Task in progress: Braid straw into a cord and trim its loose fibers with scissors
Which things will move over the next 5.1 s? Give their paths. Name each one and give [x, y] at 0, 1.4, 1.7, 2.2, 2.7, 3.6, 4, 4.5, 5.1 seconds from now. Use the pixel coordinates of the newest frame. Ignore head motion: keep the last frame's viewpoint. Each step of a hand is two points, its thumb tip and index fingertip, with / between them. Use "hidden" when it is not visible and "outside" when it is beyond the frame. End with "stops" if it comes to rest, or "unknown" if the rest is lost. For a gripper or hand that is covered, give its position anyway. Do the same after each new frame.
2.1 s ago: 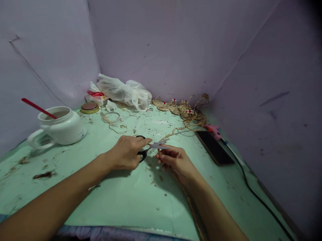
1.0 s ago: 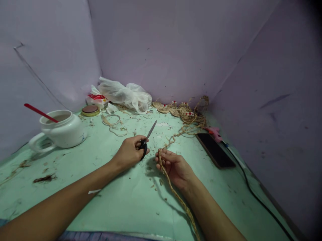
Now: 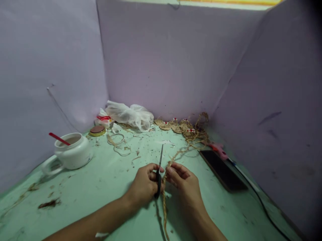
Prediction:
black-handled scissors: [159, 169] [155, 165] [155, 165] [154, 165] [152, 160] [160, 157] [145, 148] [152, 157] [156, 166]
braided straw cord: [165, 177] [170, 171] [170, 172] [170, 174] [169, 177] [155, 184] [155, 177] [160, 172] [169, 166]
left hand: [168, 185]/[163, 171] [145, 173]/[156, 160] [144, 172]/[155, 159] [142, 170]/[155, 160] [161, 171]/[156, 163] [167, 172]/[163, 159] [154, 155]/[147, 145] [159, 162]/[154, 154] [145, 174]/[157, 161]
right hand: [166, 166]/[169, 163] [168, 169]/[169, 156] [169, 169]/[167, 161] [168, 169]/[167, 162] [169, 169]/[171, 163] [157, 180]/[163, 176] [154, 180]/[151, 177] [158, 174]/[156, 170] [168, 171]/[166, 165]

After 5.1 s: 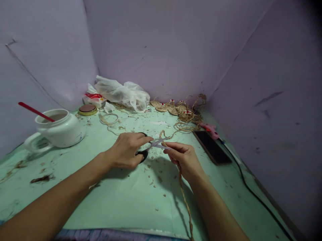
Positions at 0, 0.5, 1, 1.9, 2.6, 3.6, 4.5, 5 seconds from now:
black-handled scissors: [151, 145] [150, 146] [142, 128] [154, 150] [154, 148] [147, 135] [139, 115] [139, 119]
braided straw cord: [165, 145] [166, 148] [164, 147] [160, 156] [159, 158] [157, 155] [154, 155] [163, 146]
left hand: [140, 153]/[153, 141] [136, 150]/[151, 143] [142, 141]/[146, 134] [162, 164]/[156, 153] [145, 158]/[155, 146] [154, 145]/[151, 137] [146, 124]/[142, 116] [144, 128]/[143, 124]
right hand: [164, 149]/[162, 144] [164, 151]/[162, 148] [162, 150]/[162, 148] [165, 145]/[169, 136] [160, 149]/[164, 133] [153, 156]/[154, 145] [154, 156]/[150, 152] [159, 150]/[161, 149]

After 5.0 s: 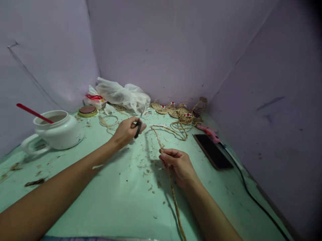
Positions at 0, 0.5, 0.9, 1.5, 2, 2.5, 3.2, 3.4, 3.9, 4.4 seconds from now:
black-handled scissors: [140, 121] [152, 151] [151, 153] [149, 146] [150, 151] [151, 153] [146, 143] [147, 145] [147, 151] [147, 151]
left hand: [144, 131]/[144, 127] [142, 161]/[152, 145] [138, 161]/[151, 149] [141, 156]/[150, 150] [141, 161]/[151, 146] [138, 163]/[151, 149] [139, 153]/[148, 148] [138, 154]/[147, 142] [135, 159]/[148, 147] [133, 157]/[146, 152]

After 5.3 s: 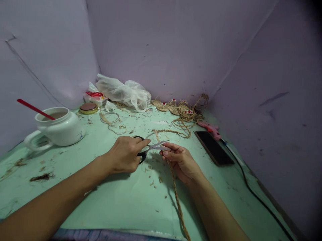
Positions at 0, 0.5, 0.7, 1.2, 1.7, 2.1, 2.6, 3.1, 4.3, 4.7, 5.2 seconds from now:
black-handled scissors: [149, 147] [149, 148] [145, 138] [147, 140] [157, 152] [155, 150] [152, 147] [151, 149] [152, 146] [151, 145] [151, 143]
braided straw cord: [164, 153] [164, 154] [164, 153] [153, 162] [158, 162] [158, 162] [167, 153] [165, 154] [167, 156] [166, 153] [171, 149]
left hand: [137, 156]/[150, 142] [134, 153]/[147, 146] [138, 147]/[146, 142] [156, 154]/[151, 141] [160, 168]/[158, 145] [159, 164]/[160, 152] [143, 155]/[151, 140] [139, 157]/[151, 145] [143, 155]/[152, 144] [141, 154]/[151, 138] [139, 151]/[151, 138]
right hand: [162, 153]/[163, 144] [162, 154]/[163, 144] [162, 154]/[163, 144] [152, 165]/[154, 159] [159, 152]/[158, 144] [160, 151]/[161, 145] [163, 150]/[164, 144] [161, 152]/[162, 149] [162, 149]/[163, 147] [162, 150]/[160, 147] [168, 149]/[166, 147]

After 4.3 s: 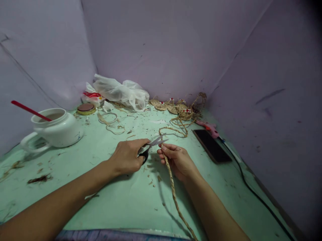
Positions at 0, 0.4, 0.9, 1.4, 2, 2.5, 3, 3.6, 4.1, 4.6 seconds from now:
braided straw cord: [165, 155] [164, 152] [169, 148] [165, 151] [165, 149] [165, 147] [165, 152] [165, 153] [167, 155] [168, 153]
left hand: [141, 154]/[151, 144] [140, 154]/[149, 137] [137, 151]/[149, 137] [139, 155]/[152, 141] [138, 152]/[151, 144] [139, 154]/[150, 141] stops

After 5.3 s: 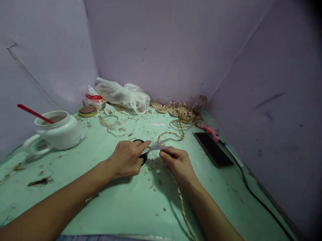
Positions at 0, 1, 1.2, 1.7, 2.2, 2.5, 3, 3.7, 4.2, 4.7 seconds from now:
black-handled scissors: [150, 149] [151, 148] [151, 148] [149, 147] [147, 143] [150, 145] [149, 146] [147, 140] stops
braided straw cord: [164, 154] [166, 153] [166, 153] [167, 153] [168, 152] [168, 150] [166, 150] [169, 152] [167, 161] [168, 165]
left hand: [139, 158]/[151, 143] [141, 158]/[150, 143] [141, 157]/[150, 143] [137, 155]/[149, 144] [139, 152]/[148, 142] [139, 155]/[149, 141] [139, 153]/[149, 140] [141, 150]/[147, 142] [140, 149]/[145, 139] [144, 150]/[147, 141]
right hand: [160, 152]/[157, 153] [165, 156]/[162, 143] [166, 157]/[163, 144] [167, 157]/[163, 145] [168, 156]/[163, 143] [167, 146]/[164, 142] [163, 148]/[161, 142] [166, 147]/[164, 141] [163, 153]/[164, 148] [160, 157]/[164, 154]

